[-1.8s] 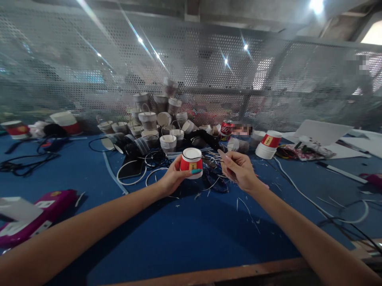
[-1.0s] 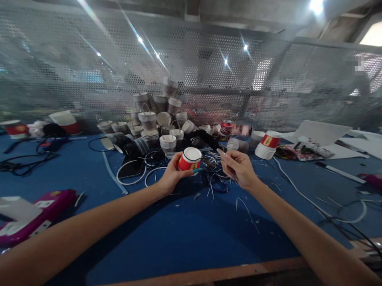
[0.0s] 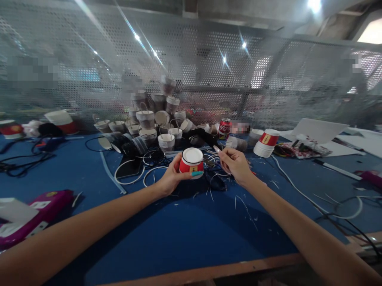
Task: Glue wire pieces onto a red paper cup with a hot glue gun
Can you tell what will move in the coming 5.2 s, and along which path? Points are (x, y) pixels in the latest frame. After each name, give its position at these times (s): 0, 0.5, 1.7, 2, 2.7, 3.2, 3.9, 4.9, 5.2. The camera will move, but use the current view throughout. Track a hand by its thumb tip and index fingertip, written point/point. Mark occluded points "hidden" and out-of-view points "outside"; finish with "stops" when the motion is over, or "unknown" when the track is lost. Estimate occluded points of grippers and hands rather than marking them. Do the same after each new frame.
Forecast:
red and white paper cup with black wire: (192, 163) (195, 167) (199, 171) (196, 169) (195, 167) (196, 167) (190, 169) (191, 172) (189, 172)
left hand: (195, 176)/(191, 155) (197, 182)/(196, 158) (200, 188)/(200, 163) (197, 179)/(197, 160) (194, 172)/(198, 159) (194, 171)/(198, 159) (197, 172)/(192, 158) (185, 156)/(197, 163) (184, 152)/(196, 161)
right hand: (218, 151)/(224, 162) (220, 150)/(224, 161) (213, 155)/(217, 165) (218, 150)/(220, 159) (208, 171)/(201, 152) (202, 171)/(201, 153) (194, 178)/(192, 160) (213, 164)/(212, 162) (211, 163)/(211, 165)

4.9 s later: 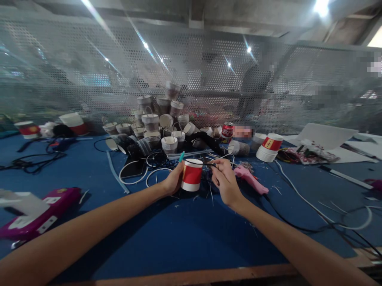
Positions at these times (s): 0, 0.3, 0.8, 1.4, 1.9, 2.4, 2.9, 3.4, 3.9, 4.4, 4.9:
red and white paper cup with black wire: (192, 175) (190, 175) (190, 176) (192, 179) (194, 181) (195, 183) (196, 184) (194, 169) (201, 170) (203, 168) (207, 164)
left hand: (186, 159)/(198, 166) (185, 155)/(197, 164) (185, 157)/(197, 164) (189, 162)/(196, 168) (189, 167)/(197, 164) (191, 172)/(200, 165) (194, 174)/(202, 168) (190, 163)/(193, 158) (186, 159)/(192, 158) (169, 139)/(165, 153) (153, 131)/(147, 124)
right hand: (213, 167)/(213, 165) (211, 166)/(212, 168) (209, 165)/(211, 174) (208, 164)/(210, 171) (206, 165)/(209, 171) (206, 166)/(210, 171) (213, 159)/(211, 168) (208, 169)/(206, 152) (197, 178)/(208, 157) (199, 175)/(208, 158) (203, 171)/(209, 154)

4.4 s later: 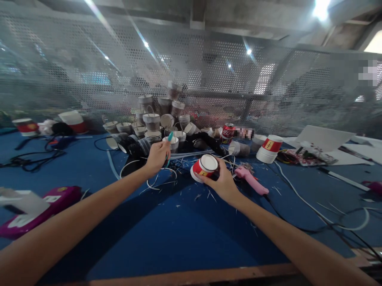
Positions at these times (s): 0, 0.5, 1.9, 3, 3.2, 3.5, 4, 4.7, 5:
left hand: (171, 139)/(167, 152) (154, 131)/(149, 124) (199, 200)/(213, 165) (193, 195)/(209, 166) (192, 200)/(210, 191) (193, 210)/(209, 224) (185, 157)/(193, 154) (193, 160)/(194, 142) (199, 170)/(192, 167)
right hand: (201, 175)/(209, 158) (204, 171)/(210, 154) (201, 179)/(204, 164) (204, 174)/(206, 159) (204, 175)/(205, 162) (204, 172)/(206, 159) (205, 170)/(209, 160) (203, 171)/(210, 158) (198, 178)/(205, 162)

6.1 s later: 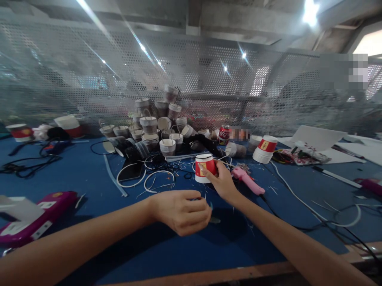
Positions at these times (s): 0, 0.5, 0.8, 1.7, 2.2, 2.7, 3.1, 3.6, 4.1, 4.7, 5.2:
red and white paper cup with black wire: (205, 168) (202, 167) (201, 167) (194, 177) (192, 181) (192, 180) (191, 180) (204, 161) (214, 158) (222, 160) (207, 164)
left hand: (205, 216)/(205, 213) (176, 145)/(172, 159) (174, 151)/(176, 153) (191, 167)/(199, 159) (194, 173)/(200, 163) (192, 167)/(196, 158) (185, 155)/(186, 151) (153, 141)/(157, 137) (170, 149)/(173, 145) (177, 155)/(178, 157) (193, 186)/(194, 146)
right hand: (203, 168)/(206, 162) (199, 174)/(205, 160) (199, 175)/(204, 160) (194, 186)/(197, 163) (193, 191)/(198, 164) (193, 190)/(198, 164) (194, 193)/(196, 165) (214, 160)/(207, 159) (217, 159)/(206, 153) (218, 158)/(209, 160) (210, 167)/(201, 167)

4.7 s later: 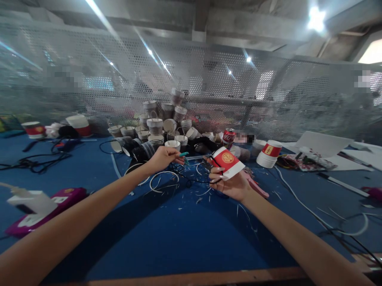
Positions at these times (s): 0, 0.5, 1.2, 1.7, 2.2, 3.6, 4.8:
red and white paper cup with black wire: (227, 163) (212, 166) (204, 162) (190, 162) (189, 164) (194, 171) (194, 172)
pink hot glue gun: (256, 186) (256, 186) (256, 186) (256, 186) (244, 165) (220, 166) (221, 165)
left hand: (182, 156)/(184, 158) (199, 187)/(200, 148) (196, 172)/(185, 142) (189, 168)/(193, 159) (186, 171)/(192, 162) (188, 180)/(195, 167) (189, 181)/(195, 168)
right hand: (223, 161)/(214, 162) (215, 169)/(206, 168) (215, 165)/(206, 163) (221, 163)/(218, 159) (239, 171)/(241, 169) (216, 170)/(218, 178) (216, 170)/(225, 182)

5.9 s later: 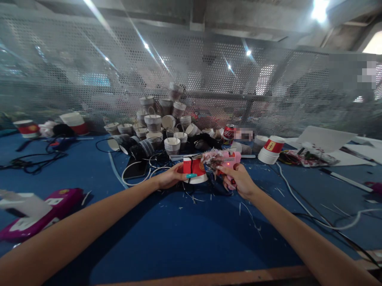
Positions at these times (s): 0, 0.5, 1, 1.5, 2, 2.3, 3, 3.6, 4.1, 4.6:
right hand: (219, 166)/(232, 179) (219, 167)/(223, 176) (219, 167)/(224, 176) (219, 166)/(231, 177) (220, 165)/(233, 177) (220, 165)/(235, 177) (223, 163)/(224, 172) stops

